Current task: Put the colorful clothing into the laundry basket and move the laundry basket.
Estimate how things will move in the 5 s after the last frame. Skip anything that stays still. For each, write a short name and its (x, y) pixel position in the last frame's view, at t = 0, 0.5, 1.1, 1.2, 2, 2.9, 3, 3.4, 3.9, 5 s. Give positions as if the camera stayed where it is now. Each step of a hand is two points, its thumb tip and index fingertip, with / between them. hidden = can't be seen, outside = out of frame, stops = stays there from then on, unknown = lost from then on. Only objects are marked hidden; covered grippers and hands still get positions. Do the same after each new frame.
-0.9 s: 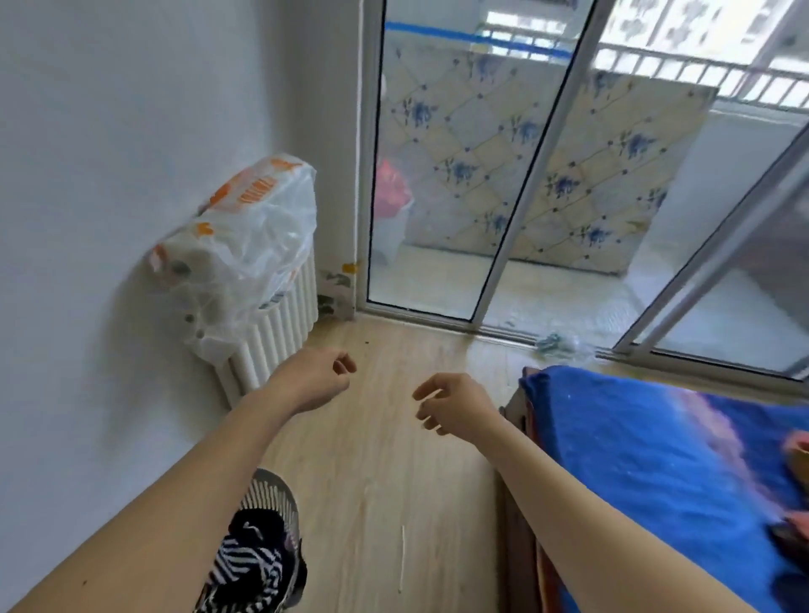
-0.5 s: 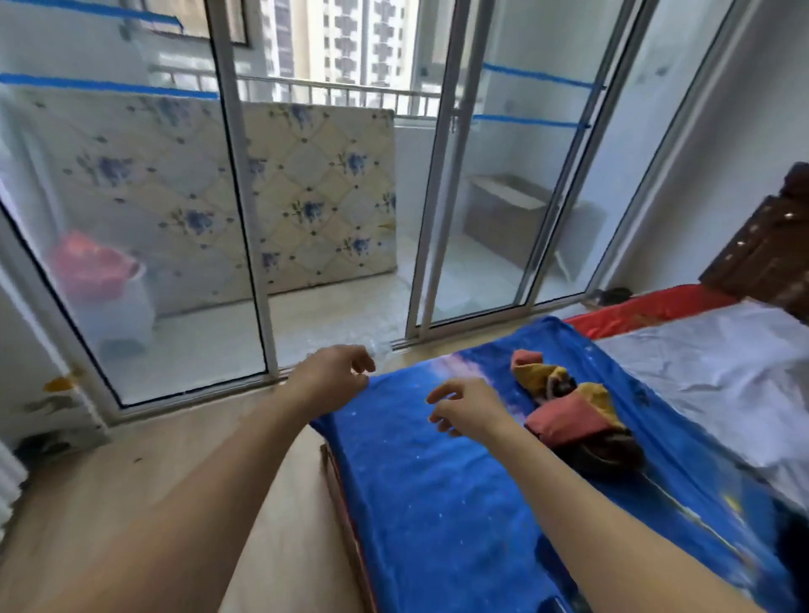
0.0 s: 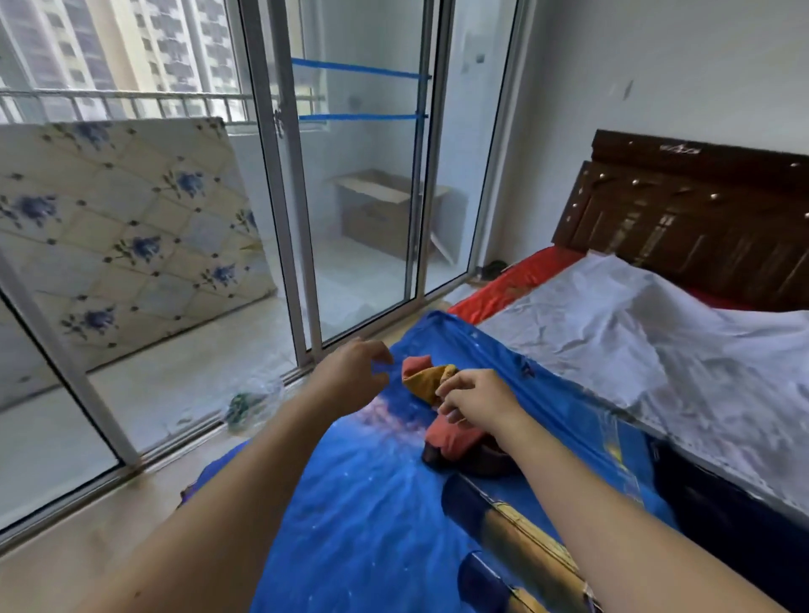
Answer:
brown, yellow and coral sweatshirt: (453, 427) (453, 427) (453, 427) (453, 427) (475, 379) (413, 386) (396, 388) (333, 453) outside hidden
left hand: (384, 373)/(391, 359) (407, 366)/(413, 354) (421, 396)/(422, 377) (418, 398)/(418, 381) (432, 383)/(420, 339) (456, 305)/(450, 299) (437, 297)/(423, 291) (258, 322)/(257, 360) outside unknown
right hand: (457, 400)/(441, 400) (480, 402)/(470, 399) (465, 428)/(485, 429) (463, 425)/(488, 427) (506, 328)/(496, 324) (472, 326)/(460, 294) (459, 308)/(463, 304) (309, 308)/(291, 292) outside unknown

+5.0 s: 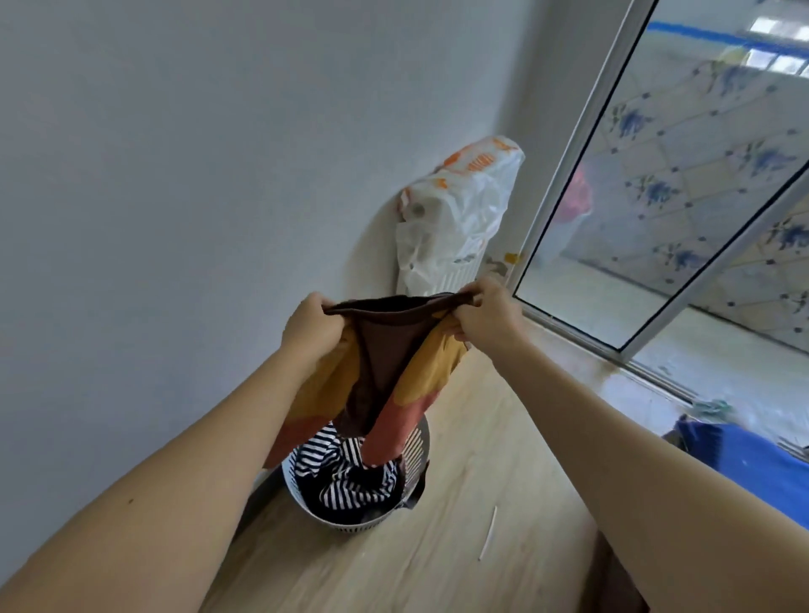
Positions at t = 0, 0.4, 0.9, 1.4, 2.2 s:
brown, yellow and coral sweatshirt: (377, 373) (365, 449) (365, 449) (361, 464) (408, 419)
gray round laundry basket: (356, 470) (356, 470) (367, 438) (361, 458) (410, 408)
left hand: (339, 315)/(340, 311) (325, 401)/(324, 388) (342, 451)/(309, 443) (301, 497)/(289, 492) (369, 429)/(355, 413)
right hand: (464, 311)/(458, 298) (429, 425)/(420, 413) (442, 456)/(442, 442) (418, 462)/(423, 464) (452, 413)/(462, 399)

